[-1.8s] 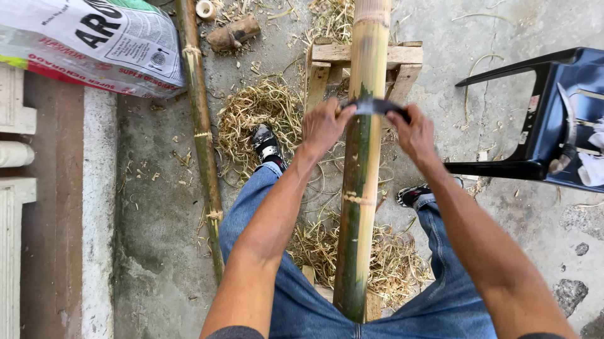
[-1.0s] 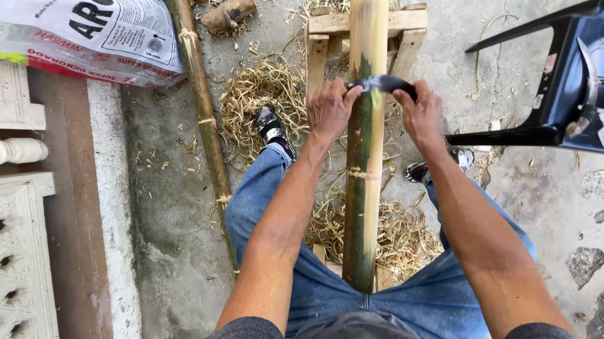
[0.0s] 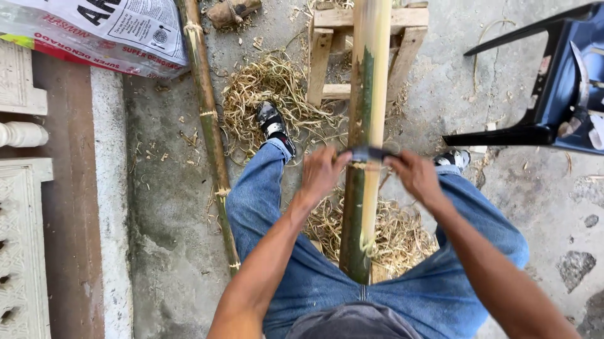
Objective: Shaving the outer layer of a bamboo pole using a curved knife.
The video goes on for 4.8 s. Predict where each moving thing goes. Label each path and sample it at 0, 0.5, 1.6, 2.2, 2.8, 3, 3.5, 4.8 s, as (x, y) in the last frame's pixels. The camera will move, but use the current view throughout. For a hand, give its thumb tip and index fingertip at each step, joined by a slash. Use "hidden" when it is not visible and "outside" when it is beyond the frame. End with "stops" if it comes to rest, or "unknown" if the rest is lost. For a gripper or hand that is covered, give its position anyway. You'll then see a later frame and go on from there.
curved knife: (366, 153) (374, 46) (360, 221) (376, 32) (376, 151) (373, 198) (365, 149) (365, 133)
left hand: (349, 157)/(335, 165) (355, 51)/(343, 62) (346, 222)/(331, 223) (359, 39)/(343, 47) (362, 156)/(345, 160) (360, 204)/(344, 206) (347, 155)/(334, 164) (347, 140)/(334, 144)
right hand: (389, 161)/(394, 167) (394, 54)/(405, 59) (382, 231)/(390, 238) (394, 38)/(406, 40) (396, 158)/(402, 162) (391, 205)/(395, 207) (390, 156)/(393, 158) (382, 140)/(400, 149)

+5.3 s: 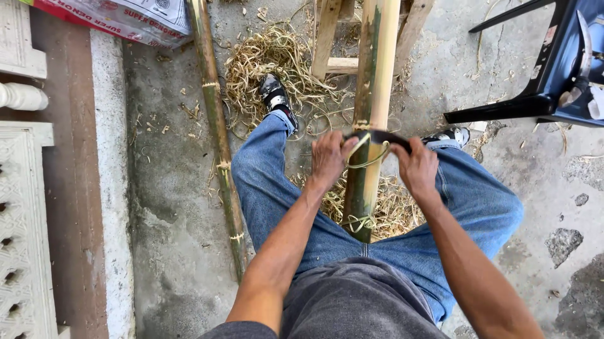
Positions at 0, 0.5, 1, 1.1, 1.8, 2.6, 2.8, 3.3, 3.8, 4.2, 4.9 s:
curved knife: (374, 136) (372, 119) (368, 149) (365, 182) (296, 93) (373, 86) (374, 48) outside (380, 55) (377, 100) (366, 193)
thick partly shaved bamboo pole: (373, 90) (373, 90) (373, 90) (373, 90) (368, 89) (371, 78) stops
left hand: (356, 140)/(342, 143) (355, 123)/(342, 130) (354, 152)/(340, 154) (351, 181)/(336, 182) (291, 129)/(301, 142) (350, 91)/(334, 102) (357, 49)/(343, 59) outside (369, 56)/(351, 62) (366, 104)/(347, 107) (357, 188)/(339, 189)
right hand: (393, 144)/(408, 155) (394, 124)/(400, 126) (389, 156)/(401, 163) (385, 190)/(393, 198) (343, 166)/(374, 160) (417, 90)/(429, 83) (394, 55)/(402, 56) outside (394, 67)/(404, 74) (390, 111)/(400, 116) (378, 206)/(382, 207)

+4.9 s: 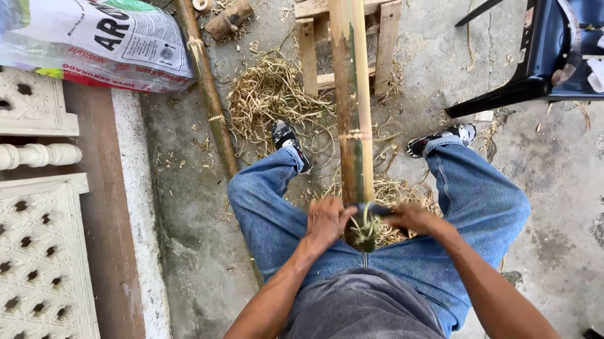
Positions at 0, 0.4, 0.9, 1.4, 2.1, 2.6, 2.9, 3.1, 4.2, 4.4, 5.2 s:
curved knife: (368, 209) (353, 81) (353, 4) (359, 73) (366, 161) (356, 151) (350, 28) (349, 1) (360, 129) (364, 160) (352, 49)
left hand: (354, 206)/(338, 208) (341, 88)/(328, 99) (341, 12)/(328, 23) (348, 79)/(333, 86) (356, 167)/(340, 172) (346, 157)/(332, 163) (339, 35)/(327, 45) (338, 8)/(327, 18) (349, 135)/(334, 137) (351, 163)/(338, 168) (341, 56)/(327, 57)
right hand: (384, 220)/(390, 220) (373, 82)/(379, 84) (373, 2)/(378, 3) (374, 78)/(385, 81) (385, 165)/(394, 171) (375, 157)/(389, 159) (370, 28)/(380, 33) (369, 2)/(381, 7) (374, 135)/(387, 138) (380, 163)/(392, 168) (370, 44)/(379, 52)

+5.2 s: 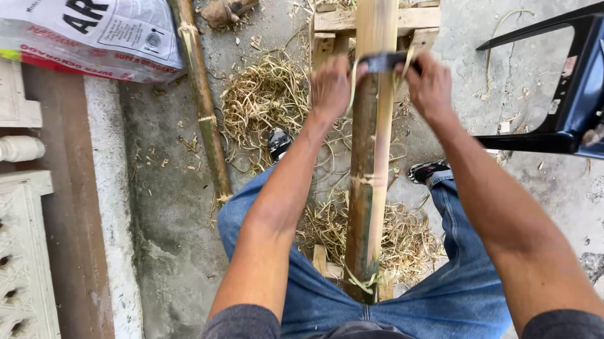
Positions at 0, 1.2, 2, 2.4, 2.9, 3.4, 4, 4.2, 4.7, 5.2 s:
curved knife: (379, 62) (374, 163) (374, 115) (379, 6) (377, 107) (372, 212) (318, 205) (273, 187) (248, 184) (239, 183)
left hand: (366, 69)/(348, 67) (363, 173)/(347, 175) (362, 122)/(346, 127) (366, 15)/(347, 20) (366, 113)/(348, 112) (361, 219)/(345, 214) (302, 231)/(292, 237) (257, 226)/(258, 228) (236, 219)/(244, 230) (231, 219)/(243, 230)
right hand: (402, 60)/(409, 69) (390, 171)/(408, 174) (394, 116)/(402, 120) (393, 10)/outside (396, 115)/(404, 116) (390, 218)/(395, 219) (408, 229)/(418, 211) (360, 265)/(379, 232) (374, 248)/(384, 247) (394, 260)/(396, 267)

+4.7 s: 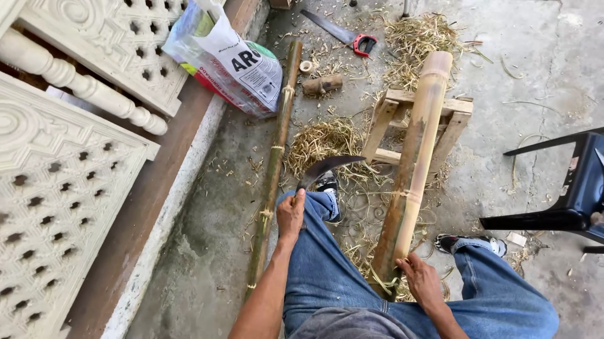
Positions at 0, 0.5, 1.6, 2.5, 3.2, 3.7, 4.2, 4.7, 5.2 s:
curved knife: (319, 169) (315, 164) (327, 153) (350, 154) (417, 153) (429, 103) (422, 156) (406, 236) (410, 179)
left hand: (302, 191)/(299, 208) (300, 187)/(299, 207) (307, 181)/(310, 197) (334, 176)/(333, 193) (401, 154)/(386, 161) (418, 103)/(404, 109) (414, 154)/(398, 155) (400, 230)/(381, 232) (399, 177)/(383, 183)
right hand: (400, 260)/(408, 264) (417, 273)/(417, 283) (372, 239)/(397, 237) (379, 235)/(408, 234) (445, 166)/(454, 159) (441, 109)/(445, 111) (431, 166)/(436, 172) (415, 250)/(422, 253) (423, 187)/(426, 191)

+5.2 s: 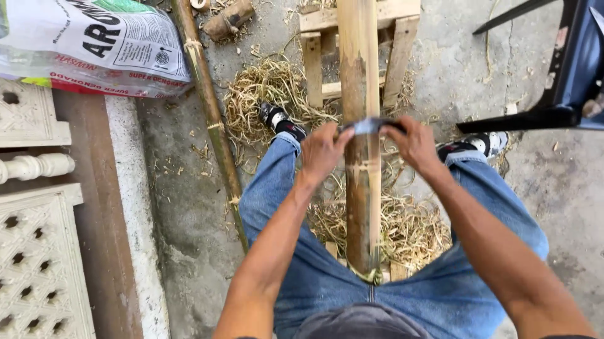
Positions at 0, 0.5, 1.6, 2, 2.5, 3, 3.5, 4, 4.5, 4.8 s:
curved knife: (366, 125) (367, 37) (370, 190) (361, 170) (360, 41) (367, 154) (361, 233) (362, 55) (361, 40) (366, 98)
left hand: (352, 132)/(335, 142) (351, 44)/(334, 57) (356, 198)/(342, 206) (348, 176)/(332, 183) (345, 49)/(330, 59) (352, 160)/(336, 164) (349, 237)/(333, 235) (346, 59)/(332, 65) (346, 48)/(331, 58) (351, 104)/(336, 108)
right hand: (384, 129)/(390, 129) (387, 35)/(395, 39) (389, 191)/(395, 193) (381, 176)/(391, 181) (377, 42)/(388, 45) (381, 158)/(393, 160) (377, 243)/(384, 245) (378, 59)/(394, 59) (379, 44)/(390, 47) (379, 104)/(394, 109)

